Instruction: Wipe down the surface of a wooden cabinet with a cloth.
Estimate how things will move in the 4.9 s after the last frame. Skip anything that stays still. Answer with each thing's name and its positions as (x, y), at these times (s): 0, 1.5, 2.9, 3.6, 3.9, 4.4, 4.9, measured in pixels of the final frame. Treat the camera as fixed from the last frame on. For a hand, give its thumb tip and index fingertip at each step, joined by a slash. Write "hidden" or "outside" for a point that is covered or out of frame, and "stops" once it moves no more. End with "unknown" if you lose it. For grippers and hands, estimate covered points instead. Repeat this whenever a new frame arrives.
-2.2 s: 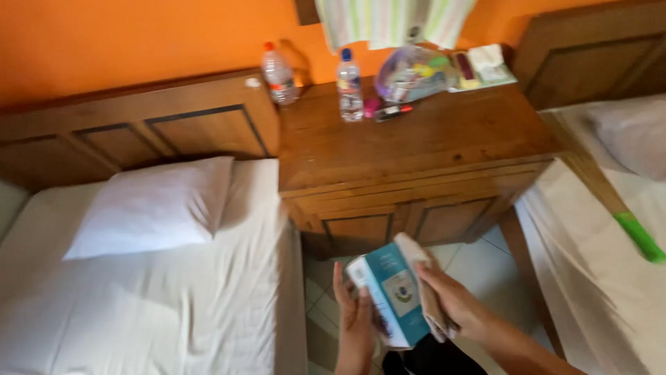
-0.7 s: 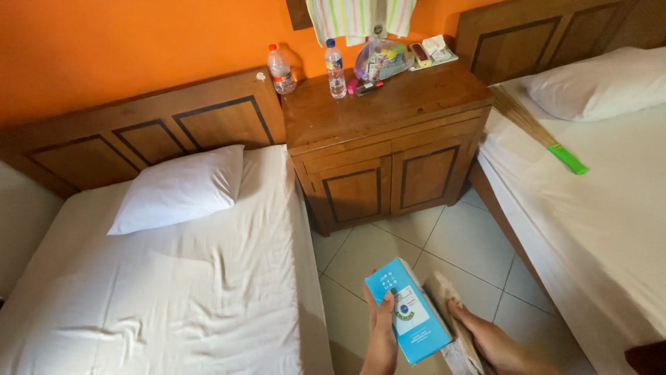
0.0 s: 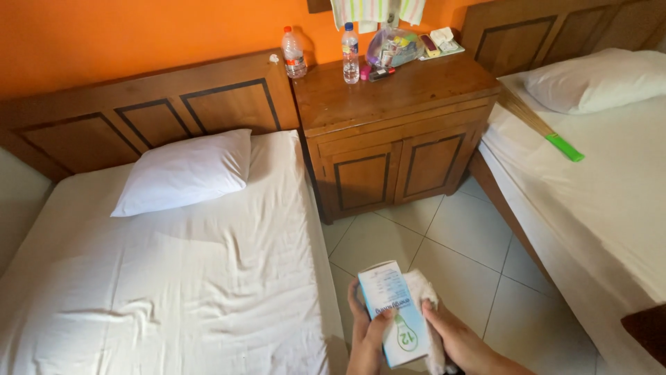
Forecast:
blue light bulb box: (394, 312) (400, 291) (423, 333) (482, 325) (502, 323) (612, 309) (623, 229)
off-white cleaning cloth: (427, 312) (438, 285) (452, 285) (504, 303) (587, 296) outside outside
left hand: (388, 311)/(359, 282) (376, 293)/(351, 267) (409, 317)/(422, 305) unknown
right hand: (426, 302)/(413, 298) (438, 271)/(413, 278) (449, 279)/(433, 286) (493, 309)/(478, 297) (578, 298)/(562, 291) (661, 294)/(648, 264) (649, 222)/(652, 211)

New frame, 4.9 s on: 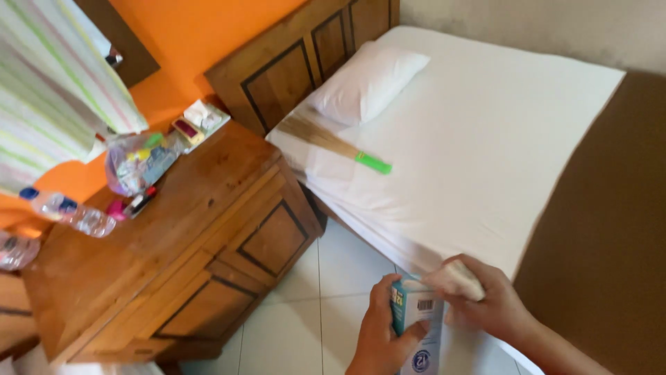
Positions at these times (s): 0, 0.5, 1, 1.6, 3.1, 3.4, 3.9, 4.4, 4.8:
blue light bulb box: (418, 325) (363, 242) (387, 184) (408, 123) (338, 178) (289, 202) (221, 275) (144, 329) (144, 289)
off-white cleaning cloth: (456, 281) (373, 217) (388, 171) (387, 150) (320, 163) (290, 171) (238, 203) (160, 314) (104, 263)
left hand: (425, 325)/(396, 276) (381, 259)/(356, 218) (397, 205)/(385, 176) (419, 140)/(395, 122) (317, 176)/(308, 179) (261, 198)/(266, 193) (185, 277)/(203, 256) (131, 338)/(144, 314) (118, 301)/(125, 278)
right hand: (439, 294)/(437, 271) (373, 220)/(365, 211) (383, 173)/(380, 178) (404, 156)/(388, 163) (333, 160)/(323, 182) (296, 177)/(282, 175) (235, 205)/(234, 207) (185, 314)/(152, 314) (112, 262)/(104, 257)

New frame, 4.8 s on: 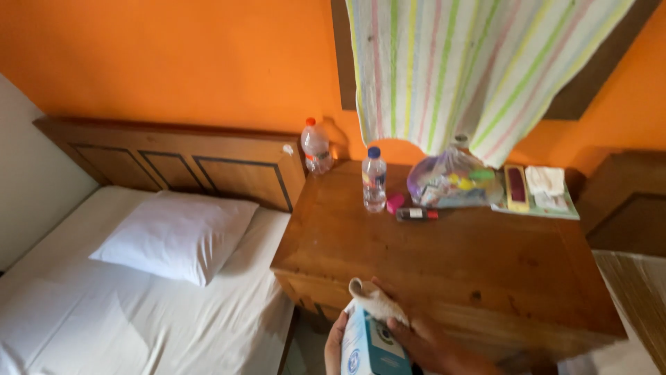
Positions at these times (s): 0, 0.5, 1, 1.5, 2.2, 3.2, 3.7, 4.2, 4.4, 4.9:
blue light bulb box: (369, 342) (390, 268) (369, 240) (391, 220) (358, 222) (354, 184) (351, 146) stops
off-white cleaning cloth: (377, 302) (397, 226) (424, 239) (418, 199) (368, 203) (359, 223) (347, 196) (352, 200) (348, 197) (339, 191)
clear bottle with orange-red cap: (315, 147) (315, 147) (315, 147) (315, 147) (315, 147) (315, 147) (324, 146) (319, 145) (301, 172) (282, 228)
left hand: (343, 313)/(362, 297) (365, 249)/(381, 241) (342, 237)/(360, 227) (370, 215)/(380, 219) (362, 231)/(354, 201) (352, 197)/(341, 176) (323, 148)/(317, 140) (317, 143)/(314, 135) (288, 169)/(290, 162) (271, 224)/(273, 222)
right hand: (387, 321)/(377, 287) (406, 236)/(394, 228) (438, 221)/(413, 229) (397, 226)/(408, 178) (361, 212)/(367, 194) (356, 231)/(361, 216) (342, 204)/(355, 186) (343, 205)/(351, 196) (326, 224)/(333, 208) (327, 197)/(328, 183)

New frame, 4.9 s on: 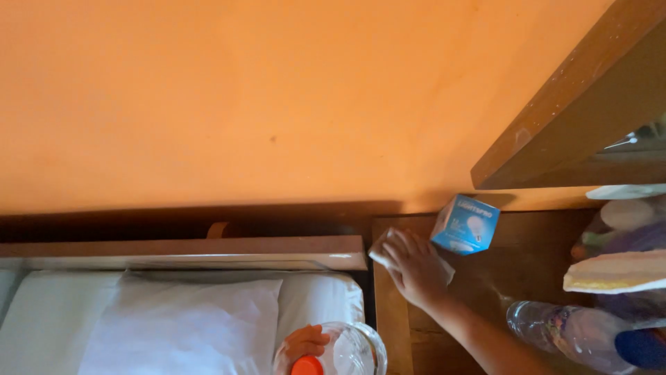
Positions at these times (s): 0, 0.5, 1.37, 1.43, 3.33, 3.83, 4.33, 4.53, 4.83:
off-white cleaning cloth: (411, 257) (404, 269) (422, 238) (424, 243) (395, 201) (409, 210) (445, 330) (448, 290) (472, 323)
clear bottle with orange-red cap: (333, 352) (303, 373) (313, 350) (312, 350) hidden hidden (321, 361) (324, 370) outside
left hand: (317, 359)/(316, 348) outside/(272, 372) (279, 351)/(277, 341) (281, 350)/(280, 339) unknown
right hand: (390, 268)/(385, 243) (381, 288)/(367, 269) (401, 241)/(403, 216) (404, 252)/(398, 230) (378, 215)/(379, 193) (385, 216)/(388, 194) (435, 353)/(417, 334) (440, 313)/(425, 292) (459, 338)/(450, 311)

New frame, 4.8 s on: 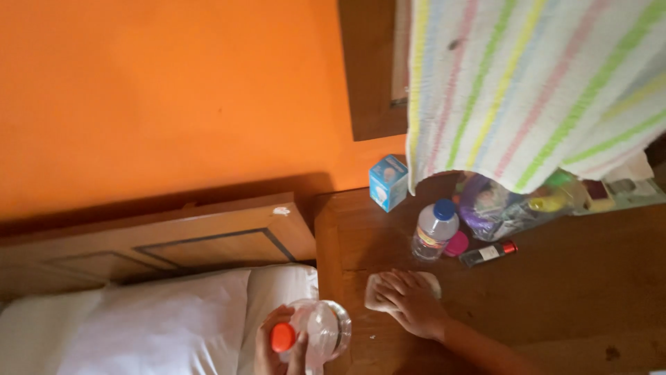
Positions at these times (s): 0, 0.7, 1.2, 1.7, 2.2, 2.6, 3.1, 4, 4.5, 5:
off-white cleaning cloth: (399, 291) (443, 292) (446, 298) (441, 287) (401, 257) (398, 235) (421, 262) (428, 223) (413, 279) (425, 290)
clear bottle with orange-red cap: (310, 331) (321, 199) (320, 196) (308, 197) stops
clear water bottle with blue cap: (435, 230) (435, 230) (435, 230) (429, 228) (415, 275) (388, 287) (384, 271) (396, 266) (373, 230) (350, 193)
left hand: (303, 331)/(285, 316) (317, 179)/(307, 171) (335, 186)/(305, 168) (446, 246)/(421, 207) (398, 243)/(412, 229) (350, 233)/(394, 237) (356, 238)/(388, 233) (412, 287)/(402, 246) (398, 244)/(372, 213) (368, 207)/(339, 177)
right hand: (390, 306)/(380, 283) (426, 312)/(417, 279) (429, 316)/(420, 282) (449, 288)/(451, 277) (410, 269)/(411, 236) (401, 252)/(394, 226) (409, 285)/(403, 266) (428, 227)/(405, 216) (418, 262)/(399, 267) (425, 278)/(418, 296)

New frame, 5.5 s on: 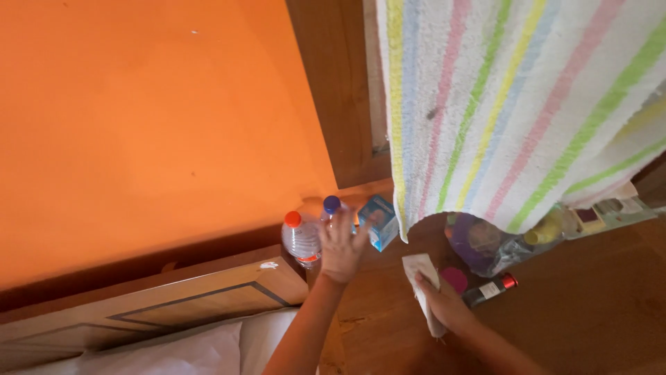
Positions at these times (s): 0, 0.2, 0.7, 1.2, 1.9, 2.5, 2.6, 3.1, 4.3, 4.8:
blue light bulb box: (380, 222) (381, 215) (384, 215) (363, 203) (372, 218) stops
off-white cleaning cloth: (423, 286) (412, 301) (441, 310) (431, 317) (519, 332) (467, 343) (462, 348) (476, 330) (537, 349) (524, 352)
small magenta jar: (454, 280) (454, 280) (454, 280) (454, 280) (455, 271) (442, 345) (442, 362) outside outside outside
left hand: (356, 232)/(366, 207) (379, 233)/(395, 210) (371, 215)/(375, 196) (382, 220)/(385, 202) (450, 287)/(448, 254) (429, 315)/(457, 318) (427, 317)/(452, 321) outside/(431, 354) outside/(439, 310) outside/(441, 332)
right hand: (419, 278)/(414, 279) (408, 291)/(405, 296) (438, 301)/(431, 302) (428, 316)/(427, 303) (524, 324)/(515, 319) (454, 356)/(453, 329) (454, 361)/(450, 334) (483, 316)/(450, 305) (534, 339)/(484, 326) (533, 368)/(483, 353)

